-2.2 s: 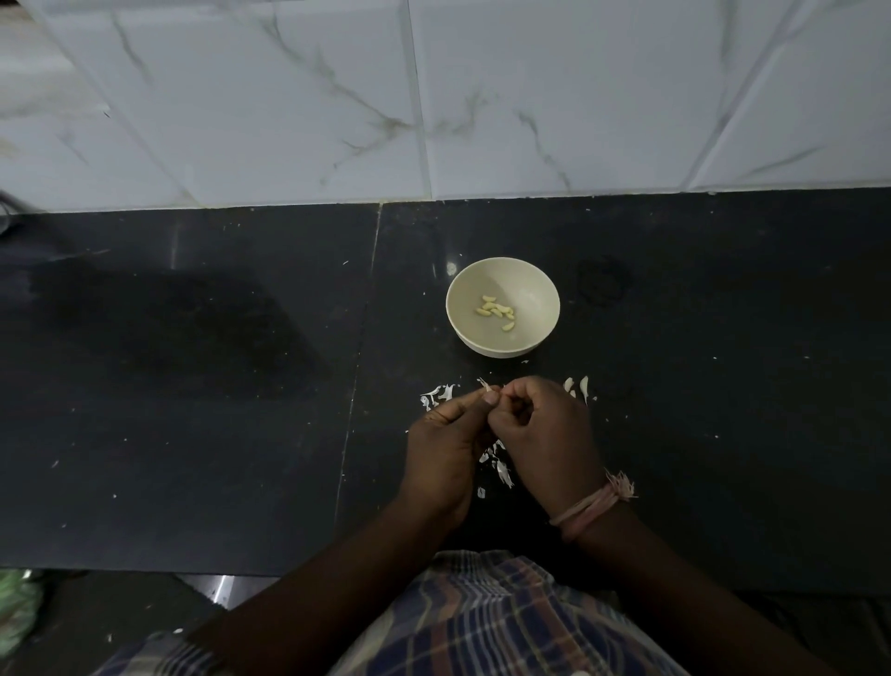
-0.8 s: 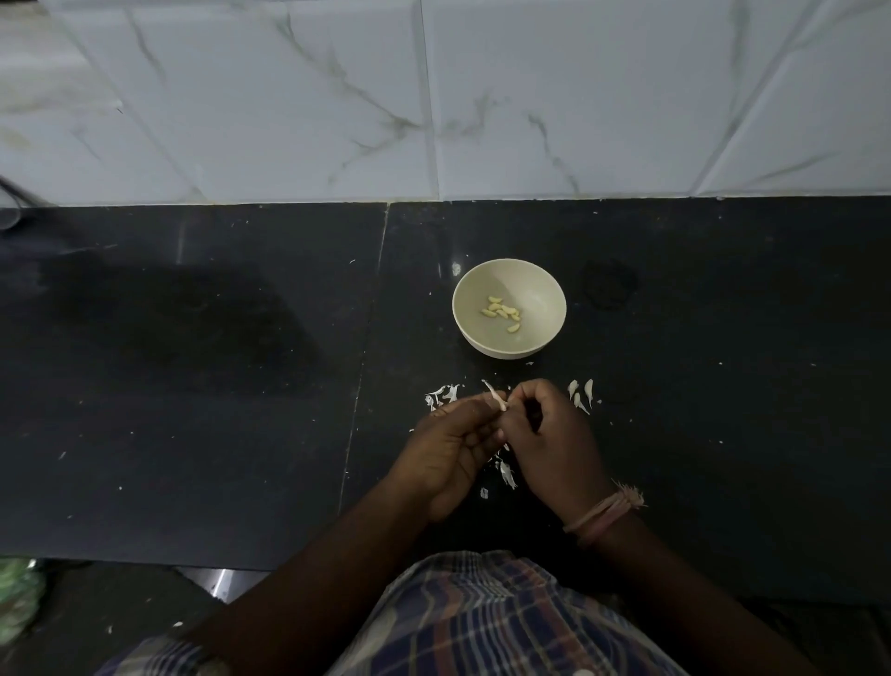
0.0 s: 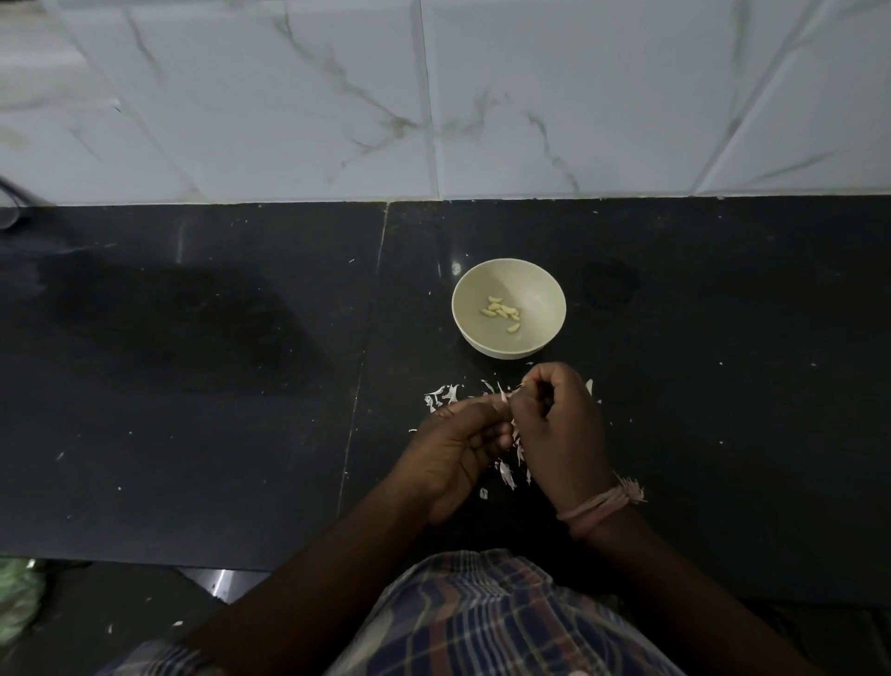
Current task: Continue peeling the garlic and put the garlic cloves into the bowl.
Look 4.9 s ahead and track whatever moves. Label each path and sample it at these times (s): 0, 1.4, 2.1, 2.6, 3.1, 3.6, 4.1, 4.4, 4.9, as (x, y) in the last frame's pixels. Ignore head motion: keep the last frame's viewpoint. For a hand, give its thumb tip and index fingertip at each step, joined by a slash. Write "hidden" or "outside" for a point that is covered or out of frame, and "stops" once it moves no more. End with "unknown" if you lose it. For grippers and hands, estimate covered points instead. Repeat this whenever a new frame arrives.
small garlic clove: (503, 397) (494, 403) (489, 391) (494, 400) (500, 396) (499, 387) (496, 388) (494, 388) (480, 398)
left hand: (504, 410)/(517, 407) (493, 404)/(498, 400) (483, 404)/(486, 392) (492, 405)/(489, 390) (493, 403)/(490, 389) (495, 396)/(490, 378) (495, 397)/(484, 370) (497, 398)/(486, 363) (479, 402)/(467, 367)
right hand: (520, 390)/(524, 388) (542, 391)/(529, 382) (510, 405)/(496, 393) (507, 401)/(500, 400) (501, 401)/(504, 400) (511, 389)/(506, 386) (504, 393)/(502, 389) (520, 376)/(515, 373) (514, 385)/(507, 400)

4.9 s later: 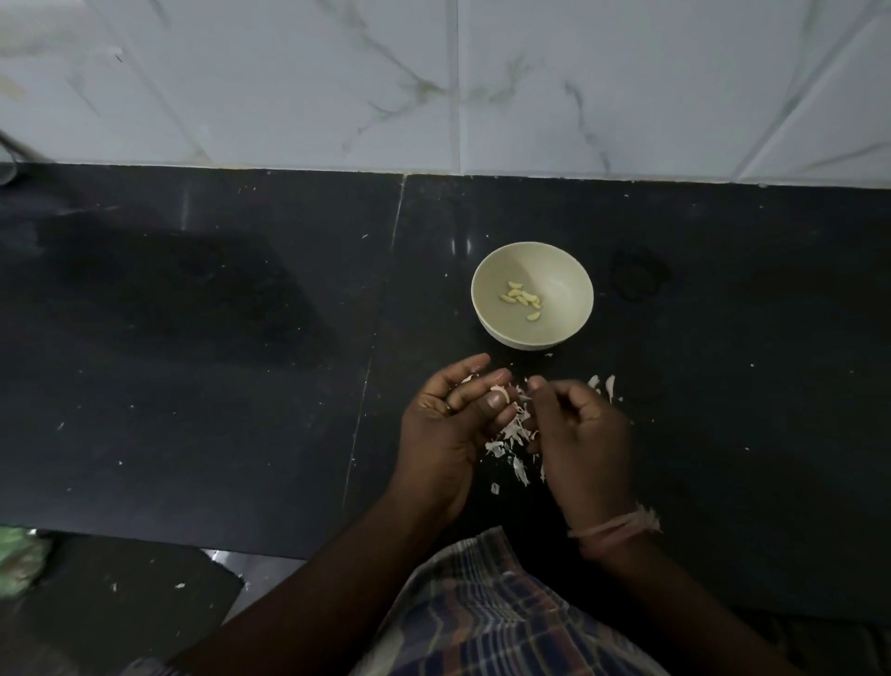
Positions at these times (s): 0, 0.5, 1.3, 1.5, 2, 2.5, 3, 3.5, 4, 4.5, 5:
small garlic clove: (501, 393) (508, 405) (517, 401) (517, 401) (519, 403) (520, 398) (515, 392) (515, 387) (517, 388) stops
left hand: (501, 398)/(488, 358) (512, 417)/(497, 402) (519, 413)/(514, 389) (517, 409)/(510, 389) (516, 409)/(514, 384) (515, 408)/(513, 383) (512, 397)/(505, 374) (513, 402)/(499, 364) (514, 397)/(495, 350) (519, 394)/(490, 341) (518, 396)/(498, 349)
right hand: (538, 381)/(528, 396) (528, 414)/(520, 405) (522, 410)/(529, 406) (519, 411)/(527, 411) (523, 413)/(530, 414) (522, 399)/(524, 407) (552, 374)/(560, 413) (530, 389)/(531, 368) (525, 393)/(536, 356) (531, 389)/(562, 385) (530, 394)/(569, 393)

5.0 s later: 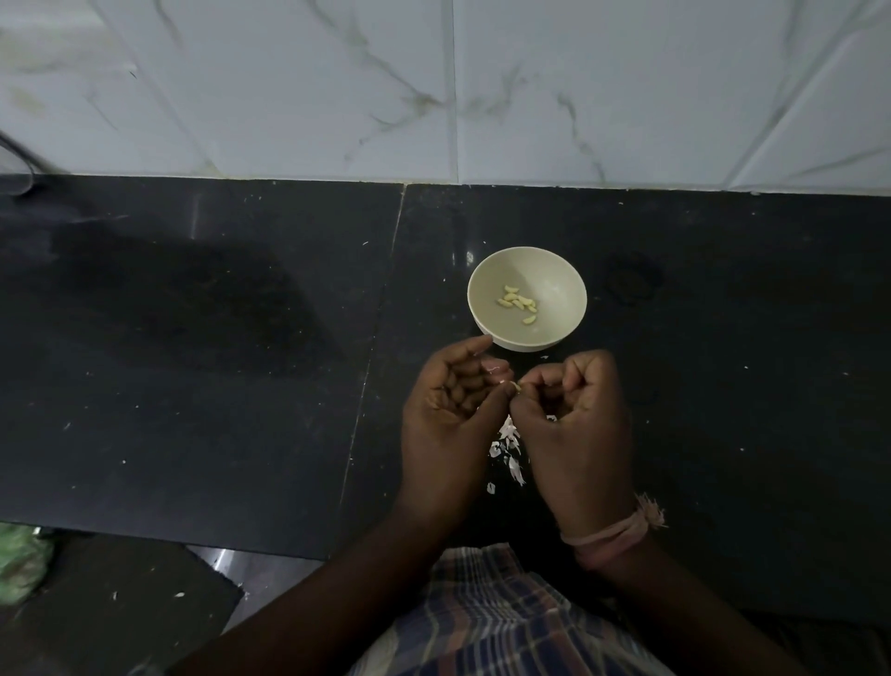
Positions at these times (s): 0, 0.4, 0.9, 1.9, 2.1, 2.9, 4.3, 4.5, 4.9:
left hand: (509, 391)/(490, 345) (518, 386)/(499, 353) (519, 386)/(498, 337) (502, 378)/(486, 334) (500, 377)/(484, 330) (507, 379)/(491, 344) (524, 383)/(509, 356) (526, 384)/(513, 364) (521, 386)/(506, 362)
right hand: (522, 391)/(558, 387) (525, 390)/(554, 385) (541, 370)/(566, 362) (525, 398)/(521, 369) (531, 388)/(529, 363) (526, 385)/(530, 377) (535, 396)/(536, 384) (533, 403)/(535, 392) (527, 397)/(531, 388)

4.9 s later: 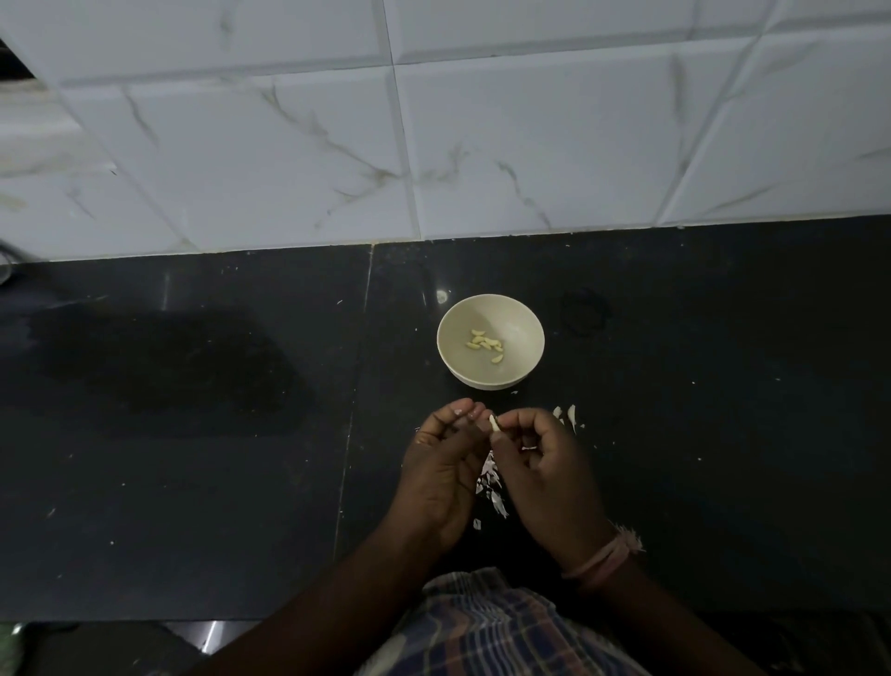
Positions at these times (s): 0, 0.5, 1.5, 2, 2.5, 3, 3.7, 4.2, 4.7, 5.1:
small garlic clove: (494, 422) (498, 416) (496, 413) (515, 370) (511, 370) (489, 364) stops
left hand: (489, 425)/(474, 404) (483, 419)/(467, 393) (481, 413)/(456, 401) (468, 422)/(460, 408) (463, 421)/(464, 410) (478, 437)/(498, 425) (461, 417)/(503, 414) (449, 414)/(494, 430) (479, 438)/(494, 435) (510, 459)/(524, 455)
right hand: (497, 434)/(498, 425) (512, 420)/(505, 416) (506, 413)/(488, 417) (525, 362)/(513, 381) (514, 362)/(515, 381) (495, 446)/(477, 424) (490, 440)/(484, 405) (461, 462)/(469, 416) (557, 443)/(545, 441) (581, 417)/(578, 414)

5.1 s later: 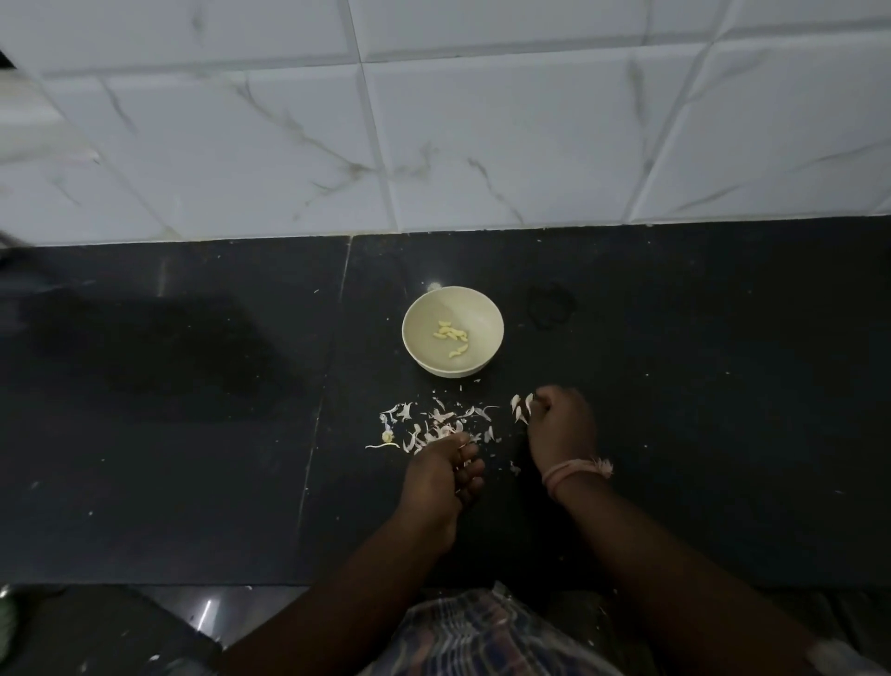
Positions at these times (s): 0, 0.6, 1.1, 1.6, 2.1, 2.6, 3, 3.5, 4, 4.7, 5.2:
slender garlic clove: (529, 401) (514, 399) (459, 415) (455, 415) (448, 417) (446, 414) (426, 410) (417, 409) (420, 404) (429, 420) (432, 429)
left hand: (462, 441)/(475, 438) (483, 420)/(493, 410) (452, 421)/(463, 413) (449, 422)/(452, 416) (441, 424)/(452, 415) (438, 422)/(443, 405) (420, 414)/(425, 404) (409, 410)/(415, 395) (418, 412)/(423, 399) (428, 428)/(420, 403) (431, 440)/(426, 422)
right hand: (535, 405)/(534, 401) (518, 402)/(510, 388) (459, 422)/(454, 411) (462, 419)/(456, 419) (450, 420)/(446, 428) (449, 414)/(440, 424) (448, 413)/(453, 420) (455, 390)/(453, 422) (444, 403)/(440, 398) (434, 432)/(441, 435) (442, 445)/(437, 447)

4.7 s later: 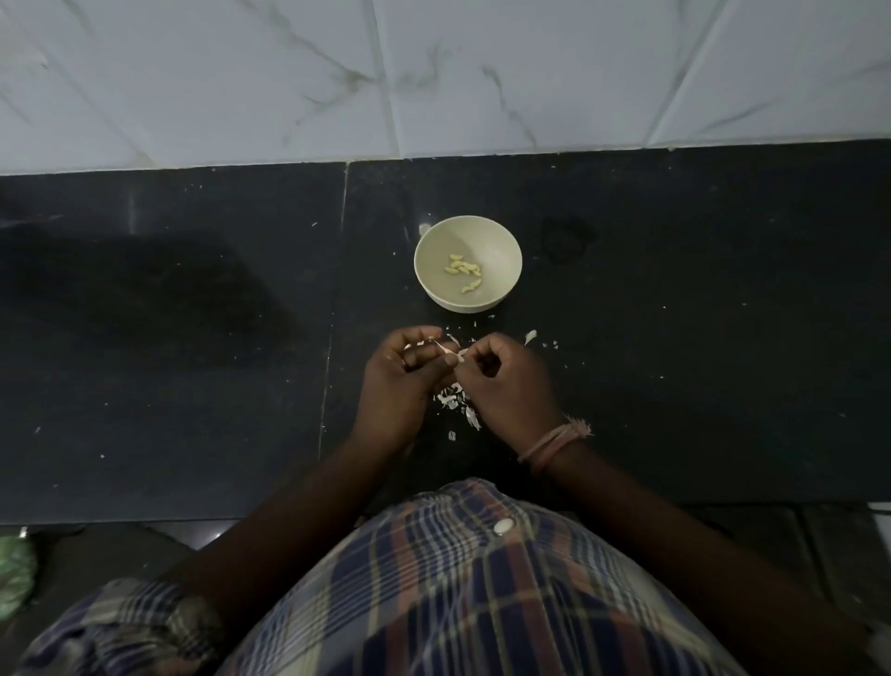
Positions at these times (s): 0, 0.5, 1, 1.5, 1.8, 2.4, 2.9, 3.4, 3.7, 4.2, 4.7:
slender garlic clove: (452, 354) (455, 363) (458, 364) (462, 357) (470, 363) (462, 375) (453, 372) (454, 370) (455, 373) (447, 367) (452, 353)
left hand: (452, 363)/(443, 338) (457, 374)/(449, 357) (457, 376)/(453, 356) (462, 369)/(458, 351) (467, 370)/(466, 358) (456, 381)/(459, 368) (449, 378)/(452, 365) (448, 374)/(452, 360) (452, 376)/(456, 363) (445, 367)/(454, 357) (449, 360)/(448, 351)
right hand: (458, 366)/(466, 369) (467, 379)/(461, 381) (470, 375)/(467, 380) (470, 370)/(469, 381) (476, 372)/(474, 384) (470, 383)/(473, 379) (492, 342)/(490, 342) (467, 358)/(460, 355) (491, 343)/(480, 338) (464, 362)/(448, 349) (461, 359)/(461, 353)

